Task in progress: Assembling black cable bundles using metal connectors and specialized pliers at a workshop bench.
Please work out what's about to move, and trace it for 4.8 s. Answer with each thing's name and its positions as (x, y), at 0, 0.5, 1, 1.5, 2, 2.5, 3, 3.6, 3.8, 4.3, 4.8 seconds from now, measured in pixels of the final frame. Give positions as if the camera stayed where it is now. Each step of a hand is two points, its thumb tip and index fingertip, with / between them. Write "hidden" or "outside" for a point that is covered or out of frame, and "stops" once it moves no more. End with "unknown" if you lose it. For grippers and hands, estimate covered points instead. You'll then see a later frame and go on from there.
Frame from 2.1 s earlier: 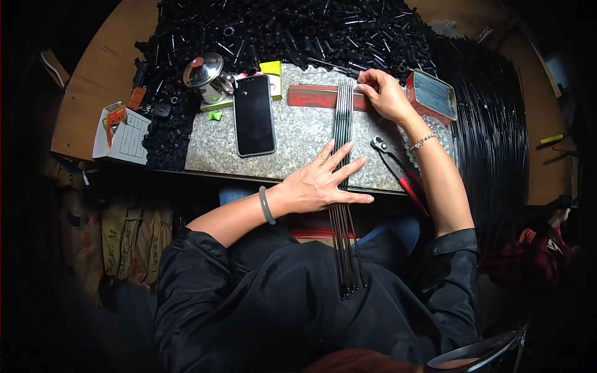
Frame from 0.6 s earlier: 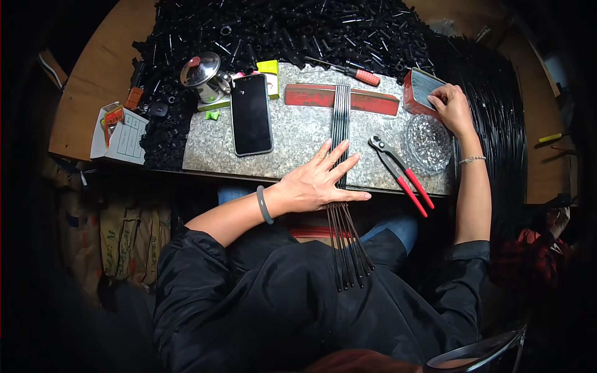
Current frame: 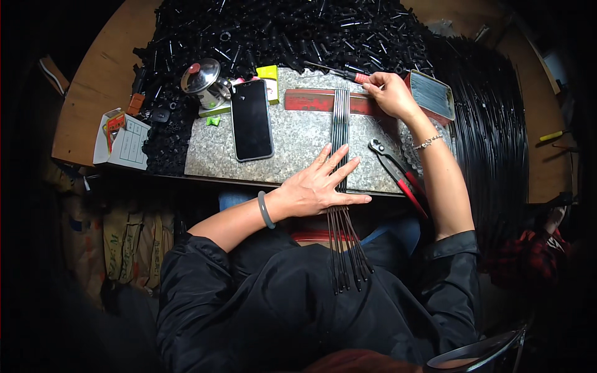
bundle of thin black metal ribs: (340, 186) (340, 187) (340, 188) (341, 188) (341, 188) (341, 189) (341, 189) (341, 176) (342, 171) (346, 197) (347, 203)
short thin steel wire: (359, 86) (354, 89) (352, 89) (351, 88) (349, 89) (347, 88) (342, 87) hidden hidden hidden hidden
right hand: (364, 86)/(367, 86) (362, 85)/(367, 90) (359, 85)/(367, 92) (358, 84)/(364, 91) (354, 86)/(357, 88) (353, 86)/(355, 88) (349, 83)/(344, 76) (426, 97)/(430, 95) (433, 91)/(436, 90) (424, 202)/(424, 197) (400, 237)/(406, 232)

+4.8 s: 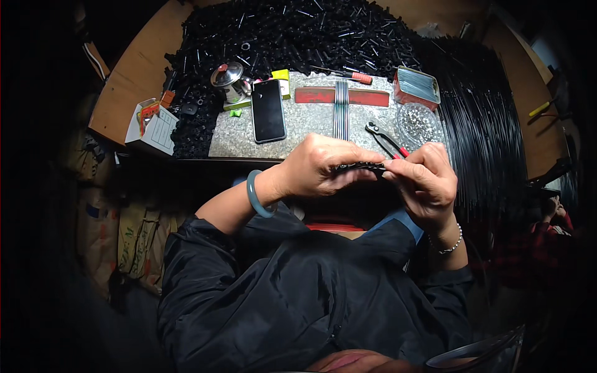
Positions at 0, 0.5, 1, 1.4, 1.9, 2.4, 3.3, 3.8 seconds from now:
short thin steel wire: (382, 166) (390, 169) (388, 170) (389, 169) (383, 169) (372, 172) (363, 176) hidden
left hand: (362, 173)/(377, 160) (359, 172)/(374, 164) (362, 172)/(375, 164) (360, 172)/(374, 163) (360, 174)/(373, 163) (368, 191)/(370, 167) (364, 195)/(368, 167) (360, 184)/(360, 167)
right hand: (390, 176)/(390, 164) (403, 177)/(406, 167) (399, 179)/(403, 169) (400, 177)/(403, 167) (398, 179)/(396, 164) (392, 185)/(382, 168) (381, 187)/(380, 172) (376, 185)/(362, 167)

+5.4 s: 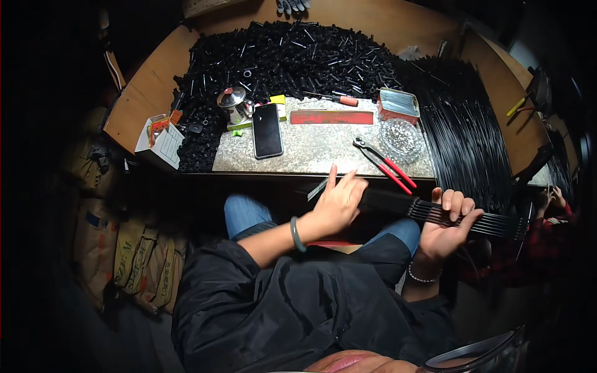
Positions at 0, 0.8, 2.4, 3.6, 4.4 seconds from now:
bundle of thin black metal ribs: (420, 210) hidden (356, 236) (345, 255) (337, 277)
slim black plastic sleeve: hidden hidden hidden (319, 173) (325, 192)
wide black plastic runner: hidden hidden hidden (304, 175) (306, 191)
short thin steel wire: hidden hidden (368, 183) (357, 200) (351, 208)
short thin steel wire: hidden hidden (369, 189) (362, 206) (352, 214)
left hand: (363, 208)/(362, 185) (350, 226)/(358, 196) (327, 77)/(326, 74) (321, 175)/(327, 179) (322, 193)/(330, 195)
right hand: (482, 208)/(461, 216) (330, 208)/(328, 207) (366, 196)/(352, 206) (354, 220)/(343, 221) (342, 228)/(337, 229)

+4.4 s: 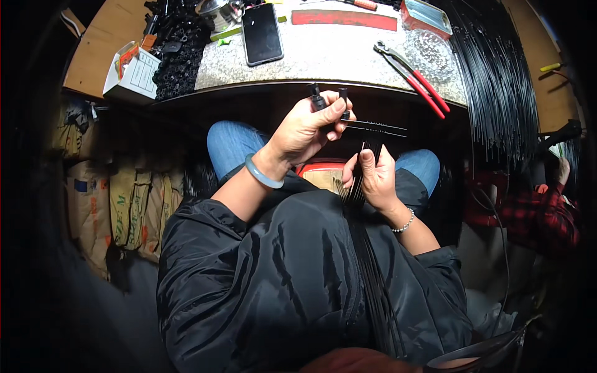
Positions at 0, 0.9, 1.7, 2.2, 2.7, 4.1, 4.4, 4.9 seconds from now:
slim black plastic sleeve: (343, 101) (355, 103) (361, 110) (358, 112) (356, 114) stops
wide black plastic runner: (317, 98) (324, 99) (313, 118) (319, 122) (316, 116) (324, 112) (307, 90) (354, 85)
left hand: (340, 100)/(349, 105) (352, 101)/(360, 104) (339, 112)/(358, 108) (356, 132)/(359, 110) (353, 131)/(358, 114) (352, 128)/(351, 124) (319, 83)/(327, 72) (350, 74)/(365, 77)
right hand: (365, 150)/(356, 151) (364, 148)/(351, 146) (363, 145)/(350, 140) (363, 148)/(349, 141) (372, 145)/(348, 148) (375, 135)/(346, 167) stops

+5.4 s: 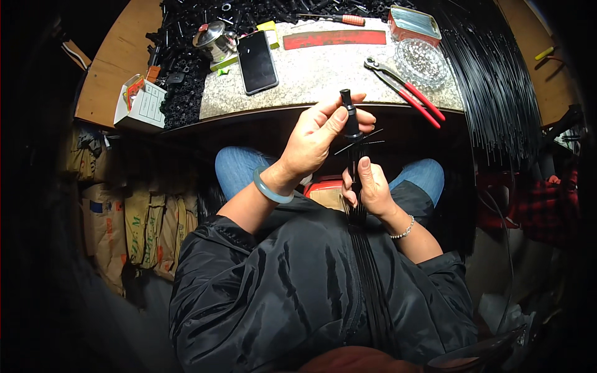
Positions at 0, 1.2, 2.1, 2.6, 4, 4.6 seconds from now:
bundle of thin black metal ribs: (358, 228) (359, 226) (359, 227) (365, 245) (349, 226) (364, 128)
wide black plastic runner: (349, 113) (352, 115) (357, 124) (362, 155) (349, 199) (351, 72)
left hand: (347, 109)/(361, 97) (356, 133)/(366, 130) (359, 162)/(364, 129) (350, 181)/(364, 160) (345, 212)/(358, 183) (338, 91)/(365, 93)
right hand: (366, 156)/(348, 186) (369, 157)/(351, 185) (373, 162)/(354, 193) (373, 184)/(347, 198) (356, 201)/(341, 212) (358, 117)/(345, 141)

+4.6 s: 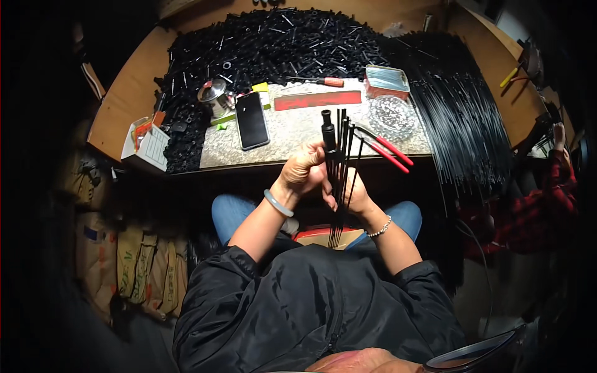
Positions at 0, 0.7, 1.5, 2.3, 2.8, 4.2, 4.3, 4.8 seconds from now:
bundle of thin black metal ribs: (340, 177) (321, 177) (311, 170) (309, 172) (310, 175) (309, 179) (308, 178) (304, 178)
wide black plastic runner: (328, 131) (337, 139) (327, 139) (323, 139) (321, 138) (314, 145) (312, 143) (307, 145)
left hand: (318, 148)/(340, 148) (338, 163)/(328, 147) (326, 162)/(323, 147) (320, 160)/(319, 147) (321, 162)/(317, 149) (319, 169)/(319, 154) (318, 168)/(319, 153) (311, 170)/(311, 153)
right hand: (334, 168)/(325, 188) (333, 174)/(325, 180) (332, 172)/(329, 170) (328, 168)/(325, 173) (326, 172)/(329, 169) (320, 174)/(318, 174) stops

